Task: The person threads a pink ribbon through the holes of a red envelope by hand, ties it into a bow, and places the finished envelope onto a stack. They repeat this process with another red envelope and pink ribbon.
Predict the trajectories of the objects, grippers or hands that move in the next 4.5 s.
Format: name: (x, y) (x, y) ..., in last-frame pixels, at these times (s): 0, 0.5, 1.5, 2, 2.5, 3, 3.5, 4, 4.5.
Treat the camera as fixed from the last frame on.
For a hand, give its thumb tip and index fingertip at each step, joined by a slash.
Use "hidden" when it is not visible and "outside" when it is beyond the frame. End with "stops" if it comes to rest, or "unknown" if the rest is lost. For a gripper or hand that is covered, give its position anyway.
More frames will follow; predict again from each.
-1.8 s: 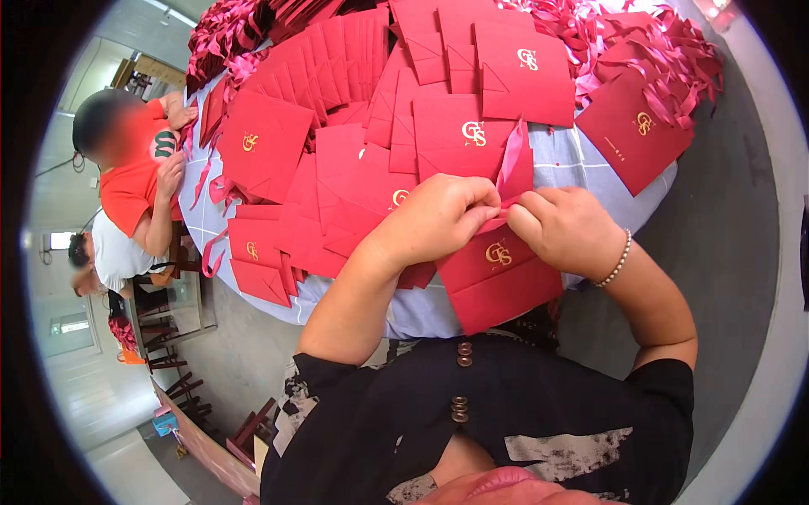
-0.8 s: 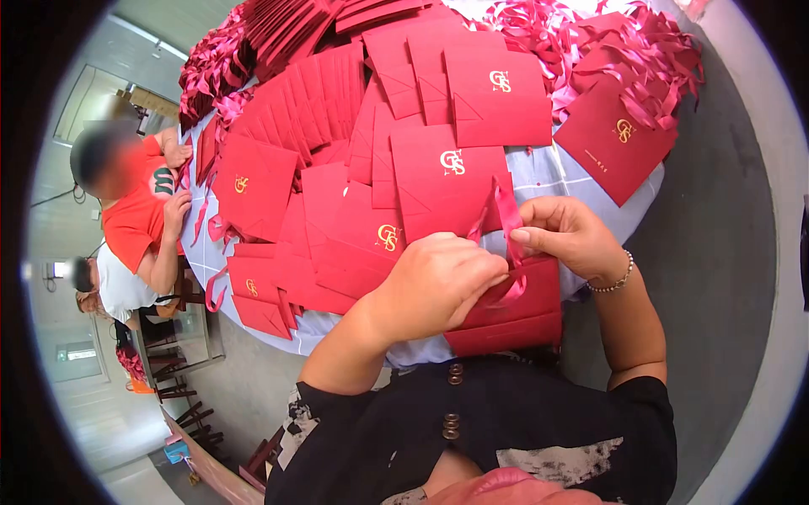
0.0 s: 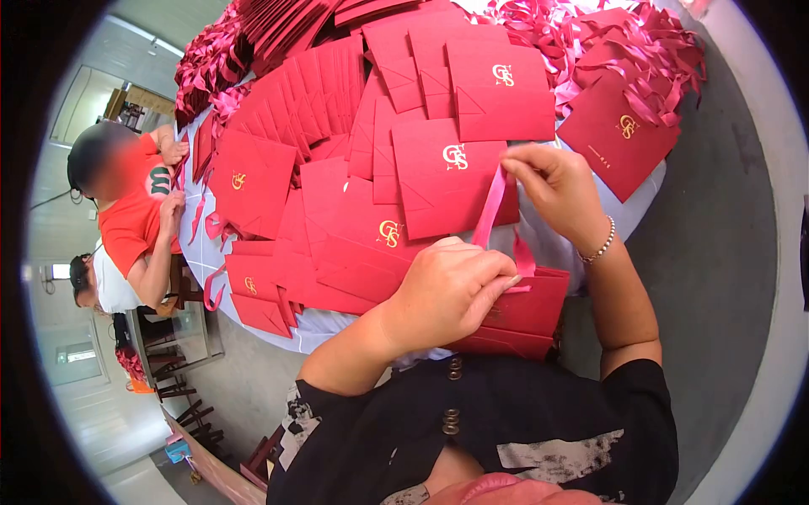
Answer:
red paper gift bag with gold logo: (516, 313) (522, 307) (517, 283) (499, 291) (489, 294) (519, 306) (510, 300) (513, 303) (512, 276)
pink satin ribbon: (490, 215) (511, 234) (541, 200) (516, 206) (504, 220) (514, 278) (506, 230) (511, 221) (523, 192)
left hand: (507, 283)/(507, 277) (510, 275)/(512, 271) (493, 240)/(488, 244) (488, 235)/(485, 233) (484, 227)/(481, 231) (506, 270)/(505, 265) (506, 269)/(500, 267) (510, 265)/(504, 263) (493, 239)/(488, 241)
right hand: (506, 172)/(506, 163) (525, 227)/(524, 256) (574, 165)/(564, 165) (515, 253)/(510, 236) (493, 261)/(505, 262) (510, 251)/(493, 248) (504, 164)/(506, 136) (520, 227)/(523, 239) (537, 187)/(542, 177)

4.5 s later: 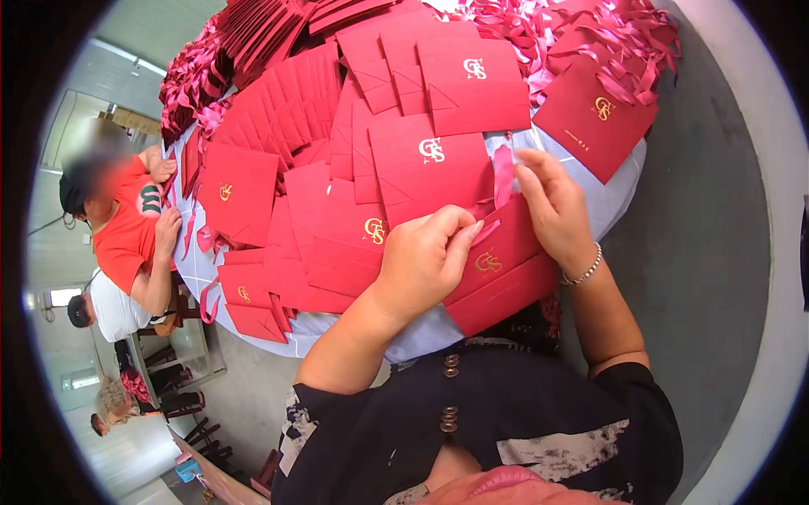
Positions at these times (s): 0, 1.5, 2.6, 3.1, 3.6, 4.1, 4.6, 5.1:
red paper gift bag with gold logo: (498, 265) (543, 196) (442, 213) (442, 213) (425, 251) (413, 258) (431, 218) (433, 221)
pink satin ribbon: (502, 181) (568, 153) (446, 146) stops
pink satin ribbon: hidden hidden (534, 69) (522, 80) (516, 103) (509, 129) (501, 159) (502, 151)
left hand: (474, 228)/(468, 230) (508, 281)/(480, 172) (377, 168)/(378, 175) (422, 199)/(381, 165) (423, 208)/(415, 193) (418, 208)/(414, 199) (416, 202)/(400, 187) (416, 201)/(401, 190)
right hand: (514, 174)/(519, 164) (581, 200)/(597, 190) (536, 73)/(535, 76) (529, 89)/(526, 85) (451, 193)/(443, 187) (439, 193)/(436, 188) (448, 192)/(443, 184) (433, 188)/(434, 182)

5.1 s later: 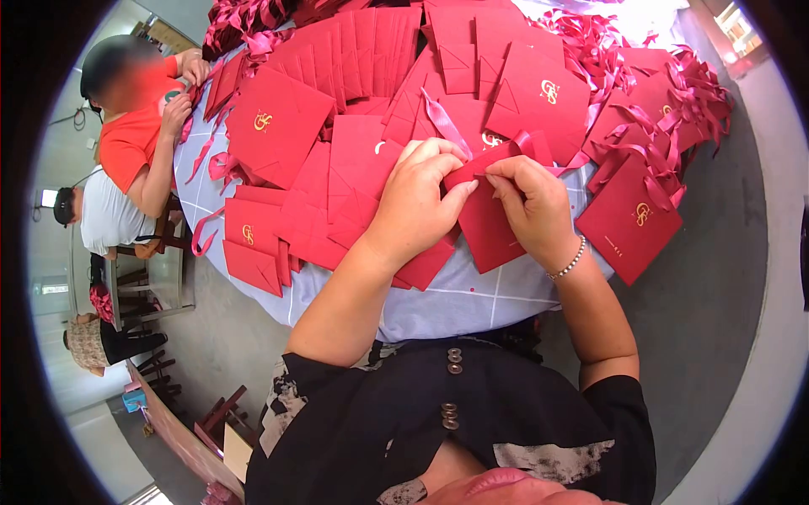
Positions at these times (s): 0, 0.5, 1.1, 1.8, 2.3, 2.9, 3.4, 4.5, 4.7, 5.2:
red paper gift bag with gold logo: (493, 212) (492, 213) (487, 212) (492, 203) (505, 198) (522, 203) (522, 202) (526, 195) (524, 188) (514, 199)
pink satin ribbon: (566, 167) (567, 166) (562, 167) (550, 163) (550, 176) (560, 183) (547, 139) (585, 168) (582, 165) (572, 174)
stack of red gift bags with ribbon handles: (631, 220) (631, 220) (631, 220) (631, 220) (631, 220) (620, 193) (653, 151) (656, 97) (663, 90) (672, 107)
left hand: (471, 187)/(458, 171) (471, 187)/(467, 173) (463, 185)/(464, 168) (454, 179)/(448, 176) (446, 169)/(436, 162) (458, 178)/(446, 170) stops
right hand: (491, 180)/(494, 174) (489, 180)/(493, 176) (483, 181)/(489, 177) (470, 182)/(470, 179) (593, 182)/(627, 153) (637, 170)/(676, 159) (680, 139)/(696, 140) (682, 87)/(699, 93) (684, 76)/(700, 73) (625, 113)/(640, 92)

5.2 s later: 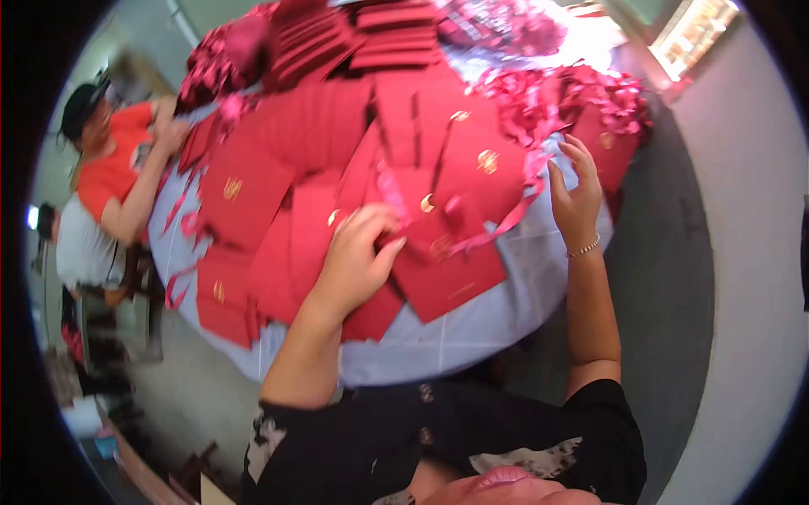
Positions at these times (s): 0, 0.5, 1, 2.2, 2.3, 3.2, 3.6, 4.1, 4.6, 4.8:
red paper gift bag with gold logo: (445, 259) (420, 275) (424, 277) (426, 285) (425, 277) (439, 270) (433, 275) (435, 279) (441, 279) (443, 284)
pink satin ribbon: (499, 230) (423, 257) (440, 262) (404, 243) (415, 253) (449, 283) (418, 267) (433, 270) (453, 278) (470, 274)
left hand: (399, 242)/(391, 234) (393, 247)/(389, 240) (394, 253)/(388, 248) (389, 246)/(383, 240) (389, 243)/(383, 238) (400, 252)/(401, 224) (402, 258)/(407, 234) (427, 251)/(412, 236) (411, 266)/(406, 242) (412, 269)/(415, 236)
right hand: (551, 165)/(563, 144) (415, 225)/(414, 215) (395, 208)/(401, 198) (409, 253)/(412, 229) (416, 270)/(409, 245) (464, 197)/(463, 175) (428, 285)/(438, 264) (429, 279)/(434, 273) (503, 280)/(503, 275) (526, 273)/(532, 269)

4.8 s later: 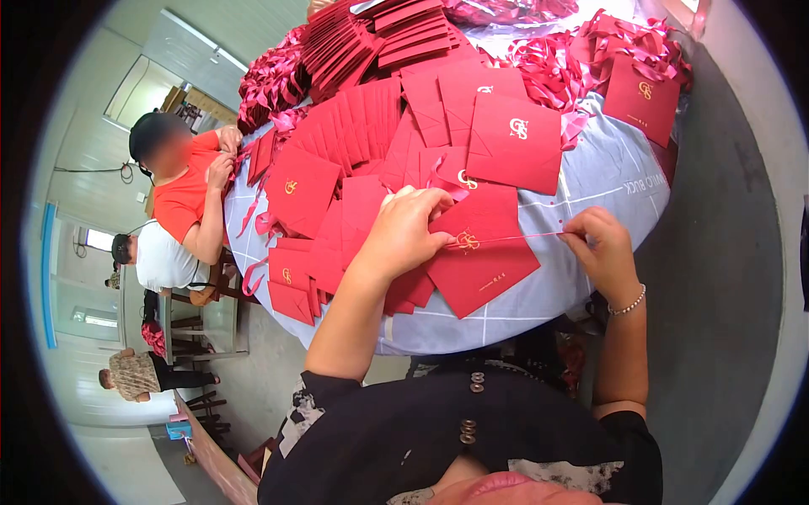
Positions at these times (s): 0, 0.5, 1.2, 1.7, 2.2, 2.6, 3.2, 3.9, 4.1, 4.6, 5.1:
red paper gift bag with gold logo: (480, 252) (484, 257) (497, 274) (489, 274) (487, 275) (485, 271) (494, 272) (497, 273) (502, 275) (499, 287) (496, 258)
pink satin ribbon: (445, 181) (445, 181) (445, 181) (445, 181) (445, 181) (445, 181) (445, 181) (445, 181) (445, 181) (450, 188) (413, 182)
pink satin ribbon: (506, 240) (516, 231) (520, 268) (512, 281) (496, 277) (484, 250) (508, 253) (512, 265) (506, 227) (505, 226) (475, 203)
left hand: (449, 239)/(447, 207) (469, 244)/(467, 203) (470, 248)/(460, 221) (469, 239)/(459, 223) (466, 235)/(459, 222) (460, 231)/(456, 225) (458, 241)/(455, 234) (453, 245)/(454, 242) (461, 252)/(458, 252) (476, 255)/(472, 253) (446, 222)/(444, 219)
right hand: (567, 237)/(572, 232) (568, 203)/(572, 192) (498, 213)/(498, 201) (494, 222)/(489, 197) (483, 228)/(487, 223) (471, 220)/(473, 219) (471, 211)/(475, 204) (471, 219)/(465, 213) (459, 160)/(456, 159) (433, 157)/(450, 169) (492, 242)/(517, 242)

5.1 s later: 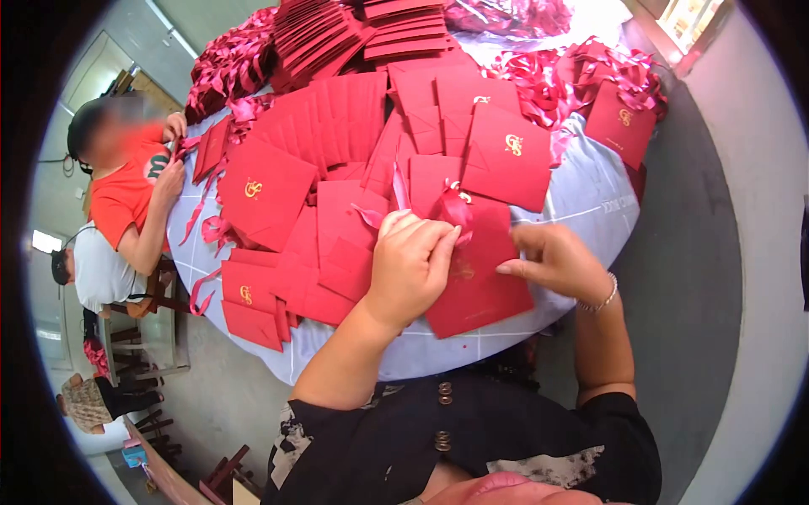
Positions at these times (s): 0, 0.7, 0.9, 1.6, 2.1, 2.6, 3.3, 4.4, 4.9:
red paper gift bag with gold logo: (478, 271) (621, 137) stops
pink satin ribbon: (402, 192) (633, 91) stops
pink satin ribbon: (456, 215) (649, 103) stops
red paper gift bag with gold logo: (508, 157) (508, 157) (508, 157) (508, 157) (508, 157) (508, 157) (518, 167) (471, 253) (474, 259)
left hand: (456, 241)/(452, 237) (474, 253)/(478, 240) (465, 283)/(466, 268) unknown
right hand: (501, 262)/(523, 261) (573, 195)/(574, 190) (563, 200)/(565, 198) (565, 188)/(568, 188) (564, 191)/(567, 190) (556, 193)/(560, 190) (524, 143)/(532, 118) (452, 219)/(451, 200) (457, 228)/(448, 192)

